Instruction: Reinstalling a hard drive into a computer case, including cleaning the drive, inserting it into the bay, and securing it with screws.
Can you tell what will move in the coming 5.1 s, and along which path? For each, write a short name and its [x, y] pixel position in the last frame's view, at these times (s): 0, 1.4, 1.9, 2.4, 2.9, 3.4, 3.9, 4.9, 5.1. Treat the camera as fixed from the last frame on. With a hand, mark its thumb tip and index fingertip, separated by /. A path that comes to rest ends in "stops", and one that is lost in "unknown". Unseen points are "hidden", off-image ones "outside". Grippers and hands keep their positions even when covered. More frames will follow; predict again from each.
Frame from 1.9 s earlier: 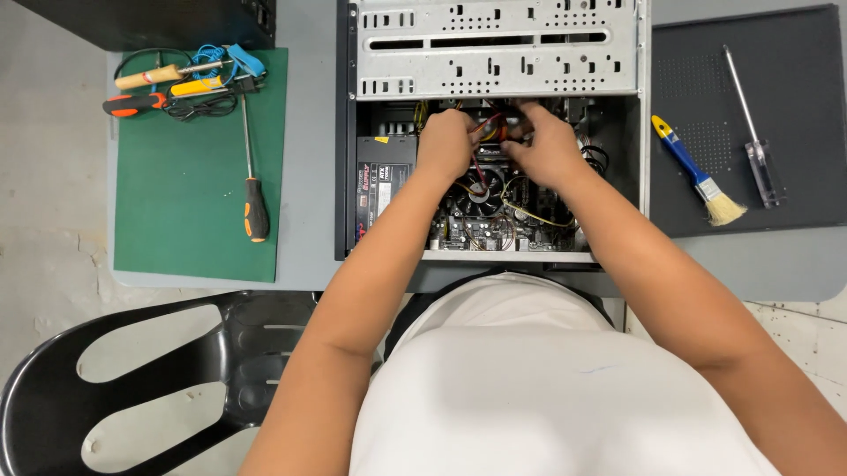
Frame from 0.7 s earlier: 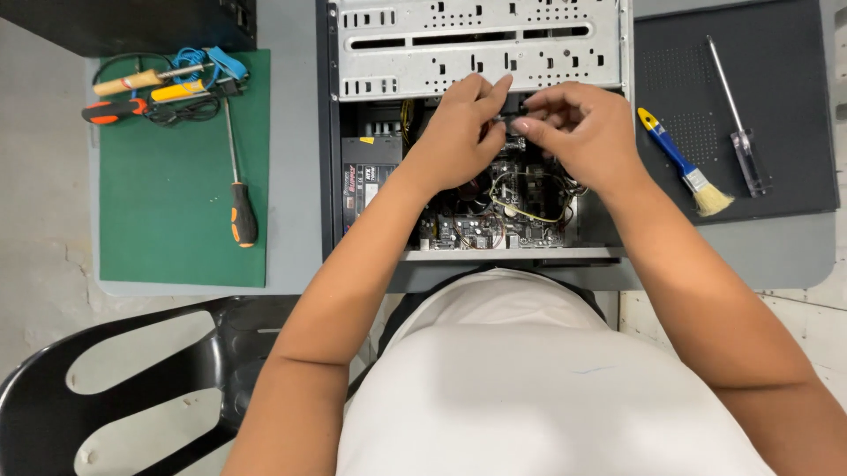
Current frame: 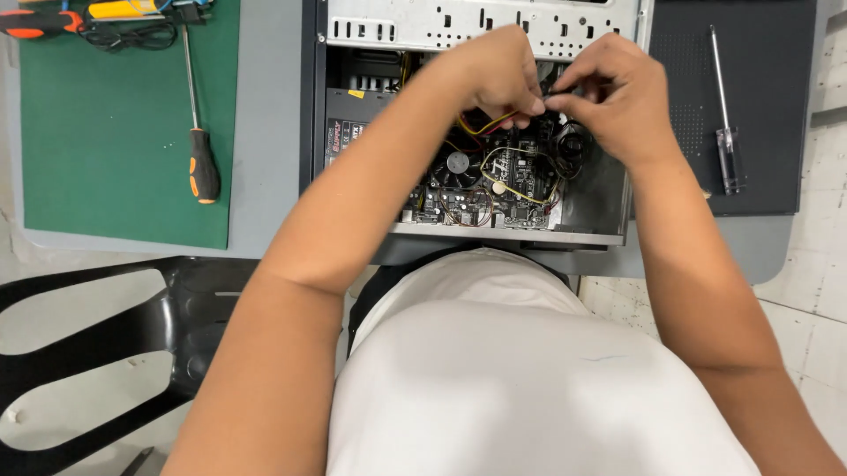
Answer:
red, yellow and black power cable: [519, 114] [544, 132] [535, 119] [548, 131] [541, 142] [539, 142] [543, 146] stops
left hand: [551, 121]/[547, 120] [551, 140]/[539, 138] [547, 128]/[528, 114] [552, 124]/[532, 118] [542, 121]/[534, 117] [547, 121]/[536, 116] [554, 120]/[531, 113] stops
right hand: [547, 98]/[561, 88] [594, 91]/[587, 94] [601, 89]/[592, 91] [564, 132]/[574, 118] [569, 122]/[573, 121] [564, 124]/[566, 117] [569, 128]/[572, 118] [575, 120]/[571, 123] [577, 121]/[571, 125]

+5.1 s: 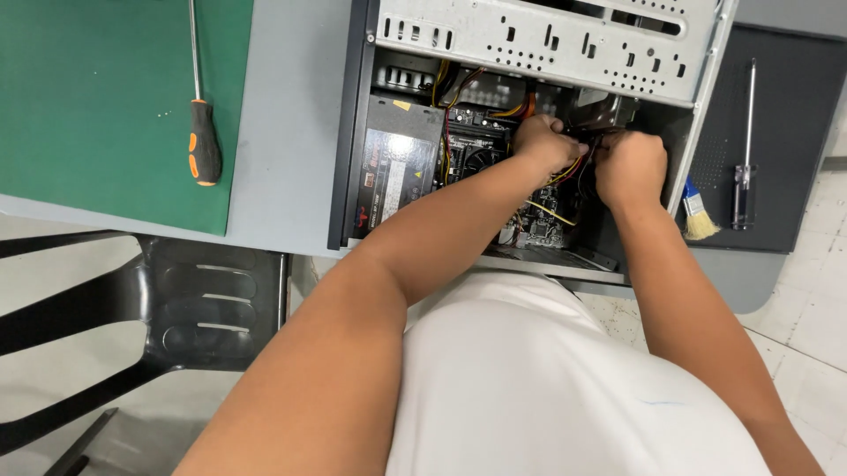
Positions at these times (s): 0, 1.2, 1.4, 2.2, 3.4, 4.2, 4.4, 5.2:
red, yellow and black power cable: [572, 169] [572, 173] [575, 174] [600, 138] [563, 181] [549, 194] stops
left hand: [580, 145]/[560, 130] [587, 144]/[560, 125] [591, 152]/[569, 154] [609, 157]/[614, 122] [593, 149]/[576, 152] [588, 146]/[577, 150] [591, 147]/[578, 145] [590, 147]/[579, 142]
right hand: [611, 149]/[604, 152] [608, 152]/[603, 145] [606, 153]/[602, 147] [615, 142]/[622, 141] [613, 146]/[610, 143] [611, 156]/[606, 157] stops

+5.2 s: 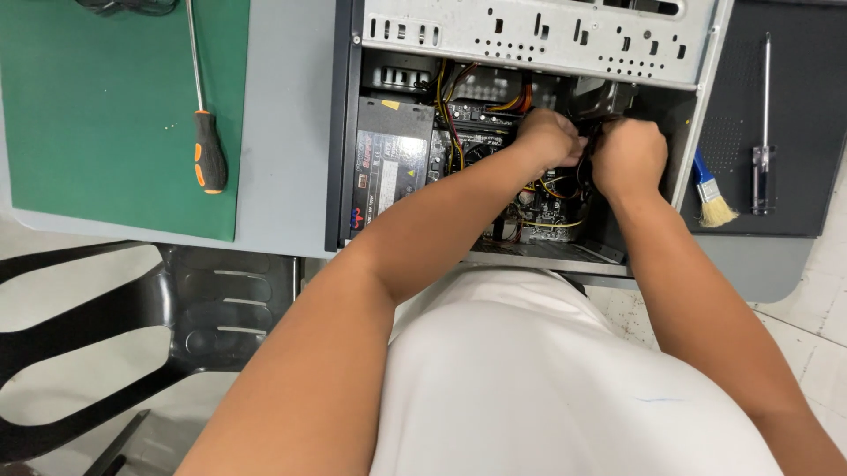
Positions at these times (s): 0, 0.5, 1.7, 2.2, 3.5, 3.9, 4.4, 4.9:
blue and yellow paintbrush: [703, 176] [703, 176] [445, 10] outside [475, 207] [636, 243] [643, 119] outside
red, yellow and black power cable: [549, 185] [523, 189] stops
left hand: [589, 137]/[579, 133] [579, 140]/[575, 129] [340, 160]/[326, 129] [336, 167]/[324, 131] [325, 168]/[339, 188] unknown
right hand: [616, 138]/[608, 149] [748, 152]/[742, 138] outside/[394, 15] outside [419, 212]/[425, 219] [566, 205]/[552, 227] [650, 38]/[639, 55] outside/[594, 51]

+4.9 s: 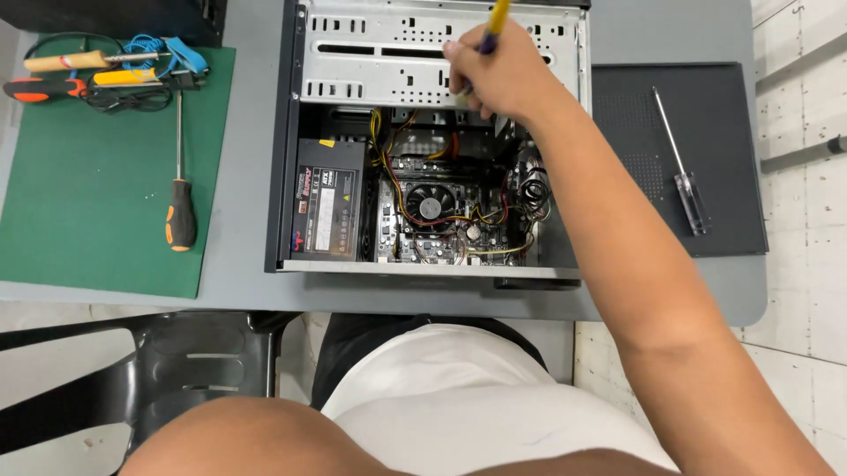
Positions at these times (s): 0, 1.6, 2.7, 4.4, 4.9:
blue and yellow paintbrush: [487, 45] [533, 66] [340, 199] [339, 458] [332, 339]
left hand: outside [603, 344]/[711, 197] [262, 178]/[269, 175] unknown
right hand: [451, 50]/[464, 93] [490, 72]/[492, 75] [286, 191]/[287, 208] [339, 457]/[334, 443] [325, 363]/[325, 355]

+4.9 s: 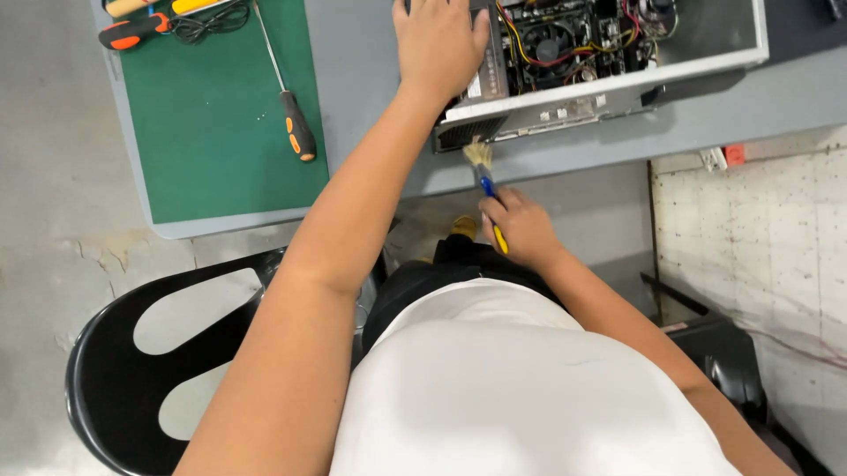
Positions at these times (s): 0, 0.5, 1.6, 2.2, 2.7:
blue and yellow paintbrush: [488, 192] [484, 190] [625, 145] [628, 173] [576, 177]
right hand: [486, 215]/[484, 208] [496, 222]/[491, 213] [604, 171]/[596, 171] [663, 178]/[637, 162] [617, 187]/[601, 182]

